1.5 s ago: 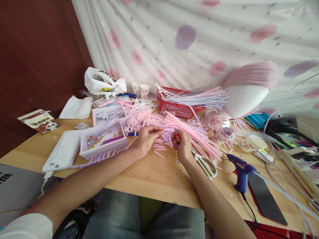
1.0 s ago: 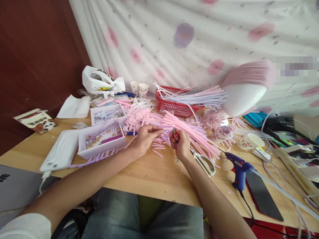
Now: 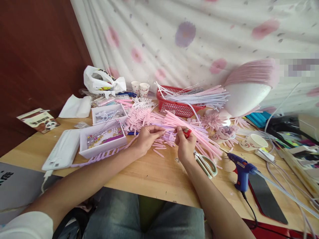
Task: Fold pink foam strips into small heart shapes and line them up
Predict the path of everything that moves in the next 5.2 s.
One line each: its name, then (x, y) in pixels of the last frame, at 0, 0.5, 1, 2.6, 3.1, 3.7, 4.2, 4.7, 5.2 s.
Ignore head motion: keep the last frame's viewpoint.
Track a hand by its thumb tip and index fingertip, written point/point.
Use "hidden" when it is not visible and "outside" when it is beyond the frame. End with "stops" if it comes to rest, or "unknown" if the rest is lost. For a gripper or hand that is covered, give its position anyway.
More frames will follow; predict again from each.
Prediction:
red lighter: (186, 133) (184, 134) (180, 135) (175, 138) (179, 137) (185, 135) (188, 134) (192, 132) (176, 158)
left hand: (168, 132)/(165, 131) (167, 130)/(165, 129) (169, 134)/(169, 134) (167, 131)/(165, 128) (168, 130)/(165, 129) (168, 130)/(166, 130) (168, 132)/(166, 131) (165, 128)/(163, 126) (166, 126)/(163, 127)
right hand: (178, 127)/(176, 132) (173, 129)/(173, 133) (169, 132)/(168, 132) (175, 132)/(171, 140) unknown

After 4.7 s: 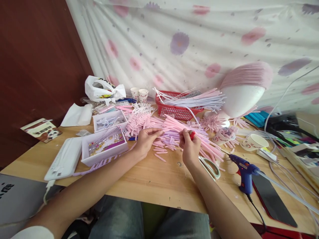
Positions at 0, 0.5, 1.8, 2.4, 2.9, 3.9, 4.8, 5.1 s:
red lighter: (192, 135) (178, 162) stops
short pink foam strip: (166, 130) (164, 130) (163, 143) (164, 146) (164, 140) (163, 140) (164, 140) (171, 140)
left hand: (166, 132)/(163, 131) (166, 131)/(163, 131) (161, 144)/(163, 145) (161, 148)/(163, 149) (165, 142)/(163, 139) (166, 141)/(161, 136) (165, 139)/(163, 138) (162, 144)/(160, 146)
right hand: (184, 129)/(181, 138) (174, 163)/(176, 160) (165, 145)/(164, 146) (165, 147)/(164, 150) (166, 142)/(166, 144) (165, 144)/(165, 145) (167, 142)/(165, 144) (171, 139)/(170, 140)

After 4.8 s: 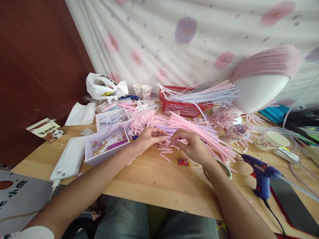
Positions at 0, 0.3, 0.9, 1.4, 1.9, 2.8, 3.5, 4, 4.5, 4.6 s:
short pink foam strip: (169, 139) (176, 139) (162, 158) (164, 164) stops
short pink foam strip: hidden hidden hidden (170, 143) (171, 141) (170, 143) (169, 145) (169, 147) (165, 160) (165, 161)
left hand: (170, 139)/(168, 137) (166, 143)/(165, 145) (153, 135)/(154, 138) (167, 144)/(169, 144) (169, 142)/(169, 140) (170, 143)/(169, 141) (169, 144)/(167, 144) (164, 144)/(168, 144) (159, 158)/(164, 159) (157, 159)/(164, 159)
right hand: (172, 142)/(170, 143) (176, 138)/(175, 139) (166, 158)/(167, 160) (175, 148)/(177, 140) (171, 143)/(172, 139) (171, 143)/(171, 144) (172, 145)/(171, 148) (173, 148)/(173, 149) (170, 161)/(171, 162) (170, 162)/(170, 163)

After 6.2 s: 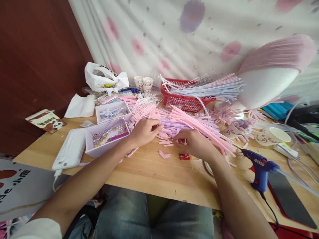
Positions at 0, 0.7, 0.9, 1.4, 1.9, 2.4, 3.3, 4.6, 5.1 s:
short pink foam strip: (161, 126) (172, 135) (171, 135) (172, 137) (171, 141) (165, 148) (165, 153) stops
left hand: (162, 126)/(157, 134) (170, 135)/(171, 135) (170, 134)/(170, 134) (171, 137)/(171, 137) (169, 139)/(170, 141) (161, 143)/(167, 146) (162, 147)/(165, 154) (162, 157)/(163, 154) (160, 145)/(161, 145)
right hand: (177, 143)/(173, 144) (173, 137)/(173, 137) (173, 135)/(175, 137) (172, 137)/(174, 139) (172, 142)/(172, 142) (171, 148)/(168, 150) (172, 150)/(166, 154) (172, 158)/(172, 159) (169, 149)/(168, 148)

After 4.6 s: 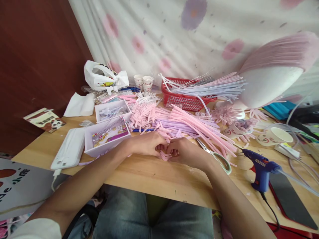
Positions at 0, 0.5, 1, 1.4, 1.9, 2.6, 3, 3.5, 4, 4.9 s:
short pink foam strip: hidden hidden hidden (168, 133) (170, 133) (170, 138) (167, 143) (165, 149) stops
left hand: (162, 157)/(163, 154) (161, 145)/(162, 144) (161, 142)/(162, 146) (169, 139)/(169, 135) (170, 135)/(170, 134) (168, 139)/(170, 142) (162, 142)/(168, 145) (161, 143)/(166, 148) (161, 154)/(164, 152) (161, 141)/(162, 143)
right hand: (172, 158)/(172, 159) (169, 149)/(169, 148) (172, 141)/(168, 140) (173, 134)/(170, 137) (173, 135)/(171, 137) (173, 141)/(170, 143) (174, 143)/(169, 144) (172, 147)/(165, 150) (173, 148)/(168, 152) (172, 141)/(169, 140)

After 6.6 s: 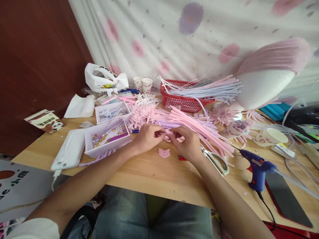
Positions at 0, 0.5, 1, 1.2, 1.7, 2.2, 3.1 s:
short pink foam strip: (168, 135) (166, 141) (163, 147) (165, 141) (165, 145) (165, 144) (167, 143)
left hand: (164, 134)/(166, 136) (161, 140)/(162, 143) (159, 144)/(163, 146) (159, 142)/(166, 141) (159, 144)/(164, 146) (163, 144)/(166, 146) (167, 142)/(167, 146)
right hand: (171, 135)/(169, 134) (173, 143)/(168, 144) (172, 146)/(168, 148) (171, 142)/(168, 144) (175, 144)/(167, 146) (170, 143)/(167, 146) (169, 143)/(168, 146)

